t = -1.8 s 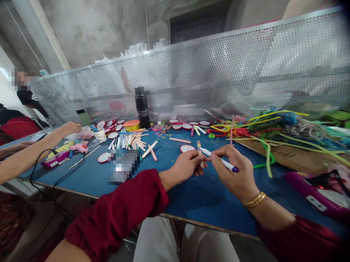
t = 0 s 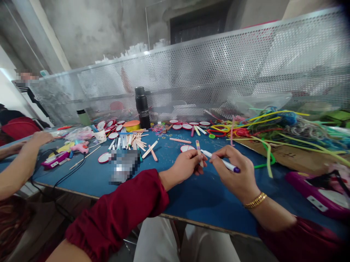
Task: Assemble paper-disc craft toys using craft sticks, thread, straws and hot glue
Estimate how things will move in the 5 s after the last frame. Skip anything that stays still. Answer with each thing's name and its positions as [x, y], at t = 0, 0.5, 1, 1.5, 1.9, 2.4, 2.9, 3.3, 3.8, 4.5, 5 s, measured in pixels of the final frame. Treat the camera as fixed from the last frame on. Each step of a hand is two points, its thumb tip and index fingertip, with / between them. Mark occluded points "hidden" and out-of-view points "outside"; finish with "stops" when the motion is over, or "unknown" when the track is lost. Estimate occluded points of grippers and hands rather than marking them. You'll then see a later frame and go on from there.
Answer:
white marker with purple end: [220, 161] [219, 162] [224, 159] [226, 157] [227, 154] [224, 159] [220, 159] stops
left hand: [207, 156]/[206, 160] [204, 157]/[205, 161] [205, 156]/[206, 160] [206, 156]/[207, 160] [201, 149]/[203, 158] [205, 153]/[206, 159] [205, 154]/[205, 160] stops
right hand: [214, 156]/[215, 161] [213, 156]/[214, 162] [216, 153]/[216, 154] [218, 153]/[219, 152] [218, 151]/[217, 146] [215, 154]/[217, 153] [214, 155]/[214, 158] stops

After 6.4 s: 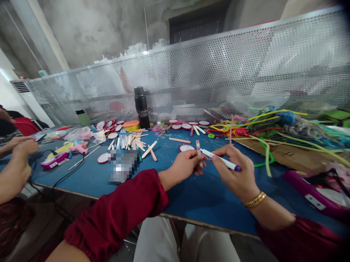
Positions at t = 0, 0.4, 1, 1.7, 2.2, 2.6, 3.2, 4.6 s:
wooden craft stick with colored markings: [199, 153] [199, 153] [201, 154] [201, 155] [190, 145] [180, 140] [184, 140] [191, 141]
white marker with purple end: [220, 159] [221, 159] [230, 137] hidden hidden hidden hidden hidden
white paper disc with red rim: [186, 149] [186, 149] [186, 149] [186, 149] [189, 150] [192, 151] [190, 154] [195, 147]
left hand: [209, 156]/[205, 161] [207, 156]/[206, 160] [207, 156]/[207, 161] [206, 157]/[208, 162] [195, 145]/[198, 150] [184, 143]/[186, 146] [189, 143]/[193, 143] [190, 146]/[193, 149]
right hand: [213, 155]/[214, 159] [213, 155]/[214, 158] [226, 139]/[221, 133] [199, 129]/[202, 132] [194, 141]/[197, 144] [198, 145]/[198, 147] [188, 147]/[192, 147] [195, 140]/[200, 142]

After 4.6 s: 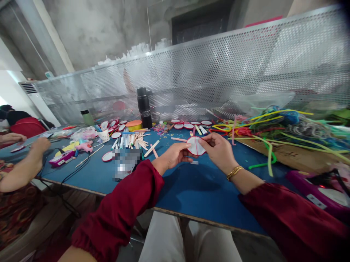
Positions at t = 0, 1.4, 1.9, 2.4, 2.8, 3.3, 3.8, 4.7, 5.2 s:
left hand: [192, 145]/[195, 148] [195, 148]/[195, 149] [198, 147]/[197, 144] [195, 153]/[197, 148] [195, 151]/[196, 148] [194, 149]/[194, 148] stops
right hand: [197, 139]/[202, 141] [194, 145]/[193, 146] [195, 143]/[197, 145] [195, 142]/[197, 145] [195, 142]/[196, 144] stops

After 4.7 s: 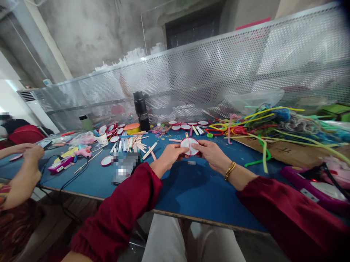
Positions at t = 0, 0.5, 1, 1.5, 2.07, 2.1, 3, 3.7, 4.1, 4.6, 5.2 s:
wooden craft stick with colored markings: [188, 143] [189, 142] [190, 141] [189, 141] [184, 140] [184, 140] [184, 140] [191, 143] [192, 145] [193, 146] [195, 146]
white paper disc with red rim: [190, 146] [191, 147] [191, 146] [190, 146] [186, 142] [186, 143] [186, 143] [192, 148] [193, 150] [194, 151] [196, 152]
left hand: [190, 149]/[189, 149] [189, 149]/[190, 149] [188, 147]/[189, 147] [187, 147]/[188, 148] [185, 144]/[184, 145] [184, 144]/[184, 145] [185, 144]/[184, 145] [190, 149]/[189, 150] [192, 151]/[188, 154] [196, 152]/[192, 152] [198, 153]/[195, 153]
right hand: [189, 144]/[190, 146] [191, 145]/[190, 145] [192, 144]/[191, 145] [190, 144]/[190, 144] [190, 146]/[193, 141] [189, 147]/[192, 141] [187, 152]/[190, 143] [195, 139]/[193, 142] [194, 140]/[193, 142] [195, 139]/[196, 141] [196, 139]/[197, 141]

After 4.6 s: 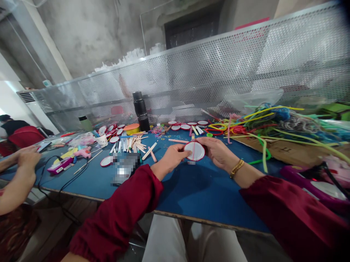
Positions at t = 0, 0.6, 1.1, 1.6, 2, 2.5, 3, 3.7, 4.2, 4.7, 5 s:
right hand: [195, 139]/[196, 141] [195, 139]/[197, 141] [196, 137]/[198, 140] [195, 138]/[197, 140] [196, 139]/[197, 141] [195, 140]/[197, 141] [191, 145]/[190, 143] [192, 145]/[193, 145] [190, 145]/[190, 146] [193, 140]/[193, 143] [193, 141]/[195, 143]

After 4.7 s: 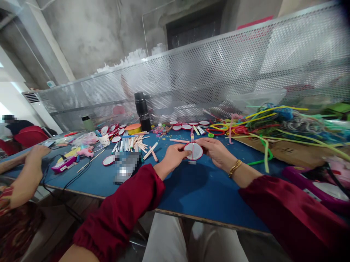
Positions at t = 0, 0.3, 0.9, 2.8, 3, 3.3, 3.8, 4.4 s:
wooden craft stick with colored markings: [192, 146] [194, 147] [194, 147] [189, 146] [187, 148] [187, 152] stops
white paper disc with red rim: [193, 151] [194, 152] [195, 152] [190, 151] [188, 152] [187, 155] [179, 146] hidden
pink hot glue gun: [335, 169] [335, 169] [335, 169] hidden hidden hidden [309, 159] [257, 164]
left hand: [194, 152]/[192, 151] [193, 153]/[191, 154] [194, 153]/[193, 154] [191, 153]/[189, 151] [187, 153]/[186, 152] [186, 157]/[186, 155] [180, 147]/[177, 141] [185, 147]/[191, 149]

